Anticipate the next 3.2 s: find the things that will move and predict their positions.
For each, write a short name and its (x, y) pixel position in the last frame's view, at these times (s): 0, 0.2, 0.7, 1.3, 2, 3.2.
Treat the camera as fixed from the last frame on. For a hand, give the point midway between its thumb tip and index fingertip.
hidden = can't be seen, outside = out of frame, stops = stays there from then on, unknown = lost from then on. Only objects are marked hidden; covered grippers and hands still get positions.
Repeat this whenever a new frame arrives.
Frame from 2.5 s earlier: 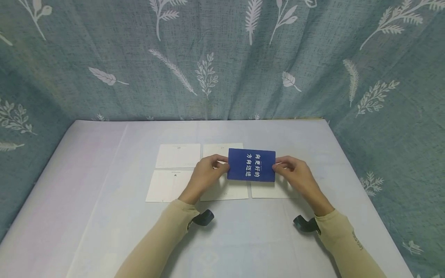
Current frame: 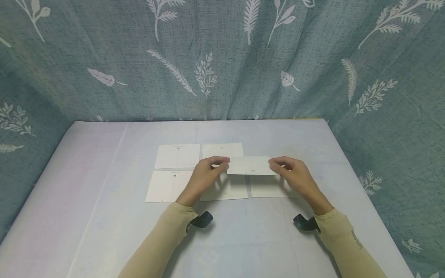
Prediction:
blue postcard with white back: (250, 165) (250, 166) (249, 165) (248, 165) (254, 156) (267, 147)
left hand: (223, 162) (224, 163) (223, 164) (219, 161) (224, 154) (239, 146)
right hand: (264, 164) (263, 165) (263, 165) (266, 163) (270, 156) (282, 145)

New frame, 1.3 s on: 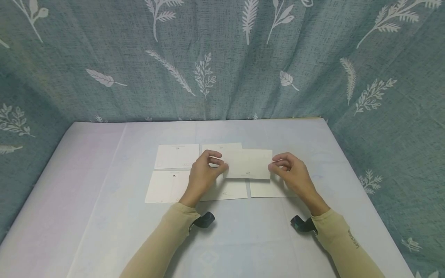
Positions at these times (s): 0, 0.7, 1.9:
blue postcard with white back: (248, 164) (253, 155) (267, 146)
left hand: (218, 161) (223, 154) (238, 145)
right hand: (265, 163) (269, 156) (281, 145)

